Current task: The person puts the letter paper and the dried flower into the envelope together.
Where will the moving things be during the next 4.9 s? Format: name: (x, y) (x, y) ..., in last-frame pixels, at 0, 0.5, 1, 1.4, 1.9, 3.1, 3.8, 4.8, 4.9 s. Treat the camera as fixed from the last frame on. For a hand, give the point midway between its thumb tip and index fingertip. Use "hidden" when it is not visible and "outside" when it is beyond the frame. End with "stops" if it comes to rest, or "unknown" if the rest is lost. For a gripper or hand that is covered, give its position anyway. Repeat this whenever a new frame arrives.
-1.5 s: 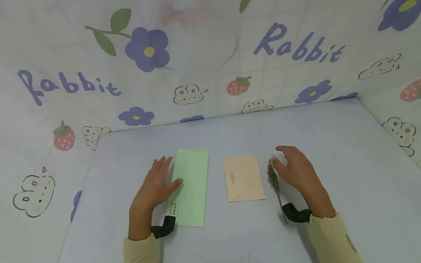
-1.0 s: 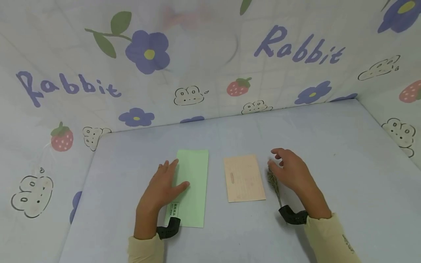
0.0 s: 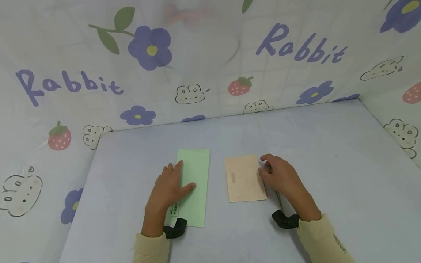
left hand: (193, 169) (197, 169) (200, 169) (202, 170) unknown
right hand: (259, 161) (258, 163) (253, 165) (252, 166) (251, 166) (255, 161) stops

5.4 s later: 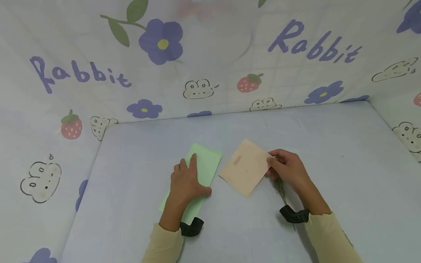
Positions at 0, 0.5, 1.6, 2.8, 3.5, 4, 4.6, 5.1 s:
beige letter paper: (247, 168) (250, 163) (247, 148) (237, 139) (235, 139) (235, 140) (233, 144) (233, 145)
right hand: (265, 156) (269, 153) (265, 139) (255, 132) (253, 132) (253, 133) (251, 135) (250, 136)

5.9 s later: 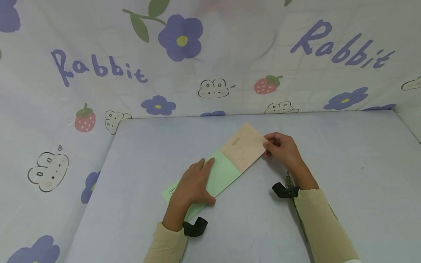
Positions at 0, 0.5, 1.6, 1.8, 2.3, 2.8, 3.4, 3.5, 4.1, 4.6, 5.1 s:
beige letter paper: (244, 148) (243, 149) (241, 152) (241, 152) (240, 152) stops

